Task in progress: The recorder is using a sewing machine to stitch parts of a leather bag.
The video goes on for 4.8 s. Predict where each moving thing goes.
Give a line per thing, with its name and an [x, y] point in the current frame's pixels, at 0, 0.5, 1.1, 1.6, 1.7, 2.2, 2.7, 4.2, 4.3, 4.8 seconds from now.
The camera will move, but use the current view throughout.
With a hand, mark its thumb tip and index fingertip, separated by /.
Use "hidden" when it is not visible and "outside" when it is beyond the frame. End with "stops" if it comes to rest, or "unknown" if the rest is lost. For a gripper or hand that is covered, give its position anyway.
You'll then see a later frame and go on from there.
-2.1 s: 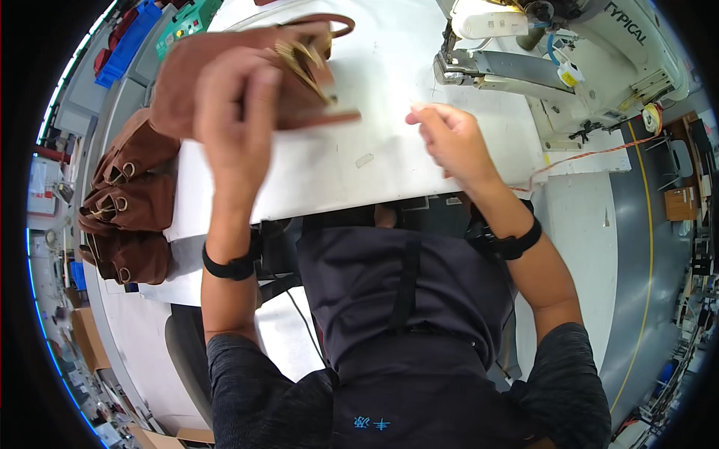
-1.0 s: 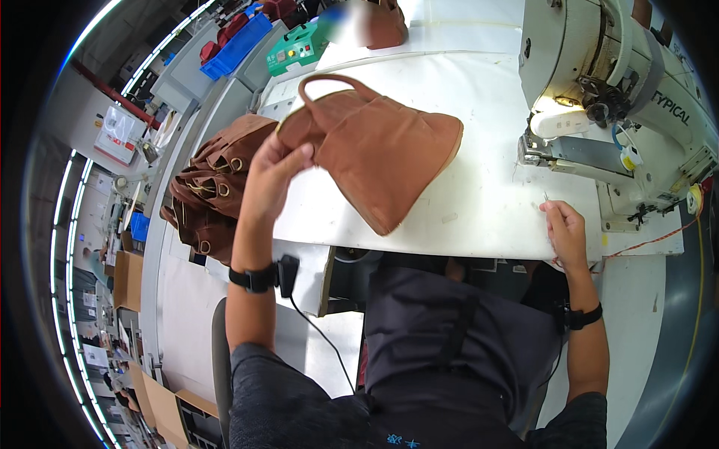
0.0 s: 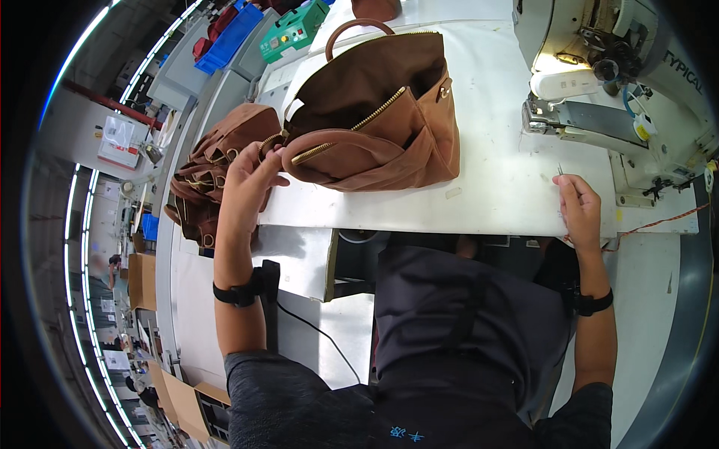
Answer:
brown leather handbag: [380, 118] [369, 126] stops
left hand: [279, 152]/[280, 149] [277, 146]/[278, 125] [276, 128]/[285, 125] [294, 133]/[299, 129] [292, 133]/[299, 129] [287, 133]/[300, 130] [293, 128]/[299, 128] [292, 92]/[303, 106] stops

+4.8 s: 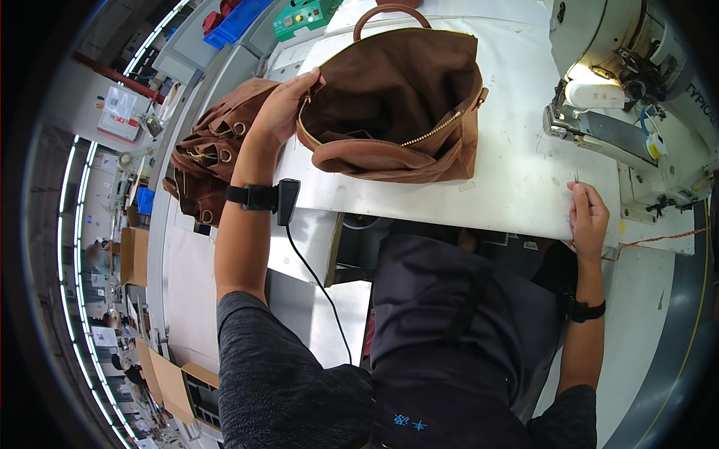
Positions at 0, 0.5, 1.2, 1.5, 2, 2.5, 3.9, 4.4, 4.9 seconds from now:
brown leather handbag: [394, 107] [396, 104] [404, 105] [411, 104] [419, 113] [441, 1] outside stops
brown leather handbag: [238, 106] [238, 106] [238, 106] [238, 106] [238, 106] [238, 106] [238, 106] [254, 110] [278, 84]
blue thread snips: [576, 180] [574, 180] [572, 180] [572, 178] [571, 179] [569, 189] [594, 171] [588, 174] [587, 178]
left hand: [314, 68]/[323, 80] [325, 88]/[329, 76] [308, 169]/[335, 110] [323, 160]/[345, 116] [352, 117]/[346, 114] outside [403, 67]/[392, 48] [223, 118]/[213, 111] [259, 62]/[249, 65]
right hand: [577, 188]/[567, 185] [573, 188]/[565, 186] [571, 186]/[563, 187] [570, 185]/[564, 186] [569, 186]/[562, 186] [567, 197]/[562, 195] [587, 170]/[595, 154] [586, 189]/[586, 180] [585, 195]/[585, 190]

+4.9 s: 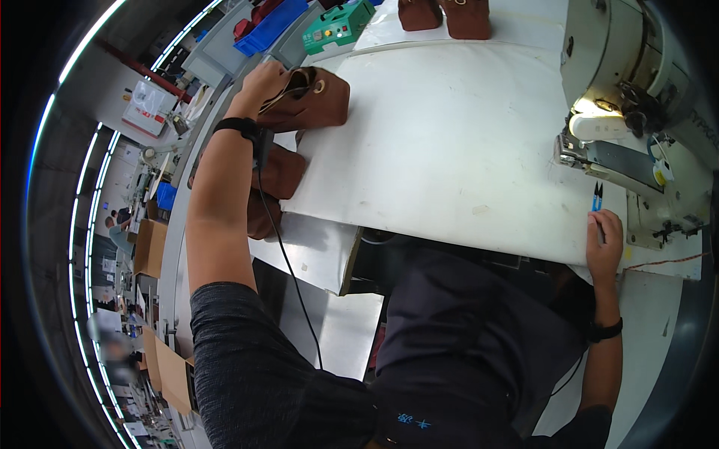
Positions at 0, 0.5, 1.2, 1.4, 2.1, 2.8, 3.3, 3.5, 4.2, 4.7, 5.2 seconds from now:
brown leather handbag: [308, 99] [446, 115] [437, 125] [437, 125] [445, 119] [437, 119] [455, 129] [459, 133] [458, 131] [447, 141] [428, 169]
left hand: [290, 76]/[280, 78] [426, 113]/[410, 106] [452, 187]/[452, 182] [453, 173]/[446, 165] [456, 149]/[460, 147] [494, 161]/[499, 165] [504, 201]/[502, 192] [469, 220]/[467, 206] [431, 194]/[426, 183] [408, 96]/[399, 89] [424, 92]/[425, 96]

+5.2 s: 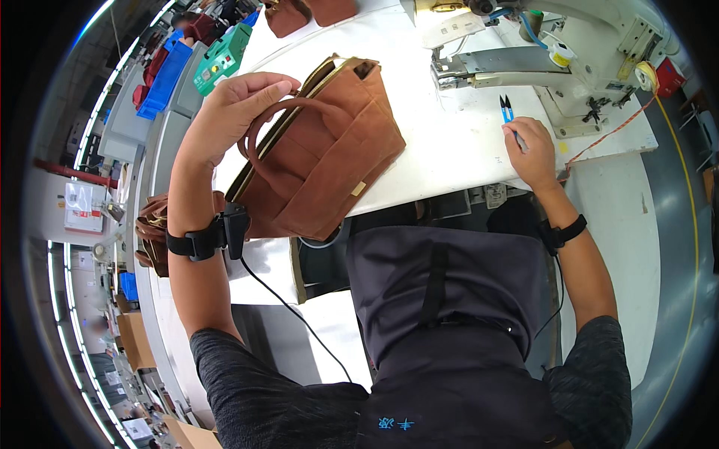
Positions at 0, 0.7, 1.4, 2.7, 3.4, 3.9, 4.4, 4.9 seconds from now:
brown leather handbag: [318, 152] [319, 150] [318, 150] [325, 168] [329, 177] [341, 177] [346, 182] [347, 180]
left hand: [282, 84]/[289, 88] [286, 83]/[281, 78] [318, 71]/[319, 76] [346, 83]/[337, 99] [369, 113]/[366, 107] [384, 106]/[375, 117] [369, 118]/[380, 99] [371, 105]/[389, 84]
right hand: [508, 131]/[509, 127] [509, 132]/[510, 129] [510, 133]/[510, 128] [365, 168]/[367, 118] [388, 122]/[397, 117] [407, 125]/[422, 122] [413, 131]/[405, 105] [408, 115]/[406, 100]

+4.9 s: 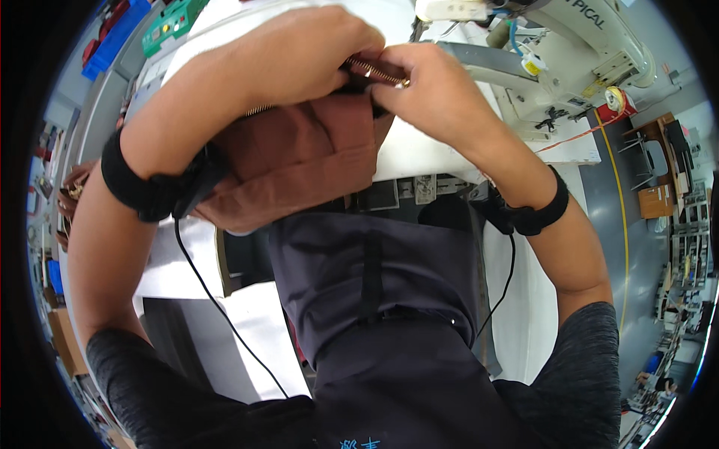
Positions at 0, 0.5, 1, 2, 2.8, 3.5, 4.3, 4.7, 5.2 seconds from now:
left hand: [342, 68]/[367, 50] [355, 71]/[353, 63] [320, 66]/[347, 57] [326, 47]/[340, 45] [324, 64]/[339, 57] [330, 55]/[335, 51] [335, 58]/[345, 47] [326, 68]/[344, 58] [308, 60]/[319, 59]
right hand: [377, 87]/[375, 72] [372, 81]/[370, 80] [356, 70]/[353, 69] [356, 67]/[342, 60] [364, 72]/[359, 74] [356, 67]/[348, 63] [361, 70]/[354, 73] [358, 71]/[351, 74] [353, 63]/[347, 57]

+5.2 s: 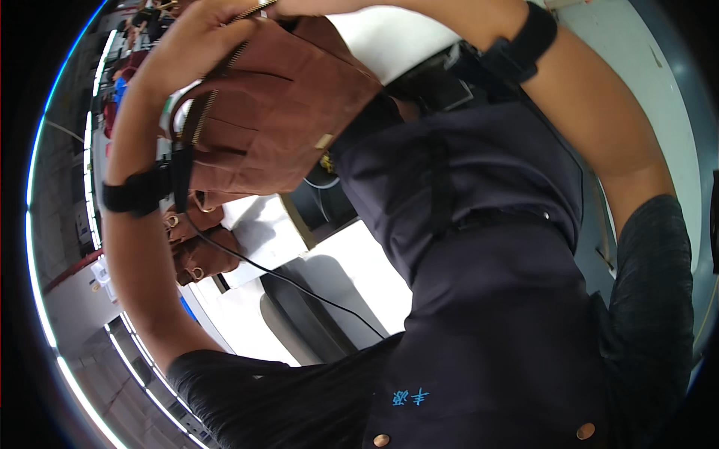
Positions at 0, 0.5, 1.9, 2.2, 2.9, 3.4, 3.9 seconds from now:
brown leather handbag: [275, 110] [270, 104] [265, 101] [263, 101] [269, 103] [272, 103] [281, 116]
left hand: [244, 34]/[257, 24] [246, 38]/[255, 21] [240, 21]/[241, 17] [239, 26]/[234, 25] [243, 25]/[240, 20] [250, 27]/[252, 11] [268, 20]/[266, 24]
right hand: [265, 11]/[260, 10] [276, 12]/[284, 14] outside/[265, 0] [266, 0]/[264, 0] [275, 4]/outside outside outside

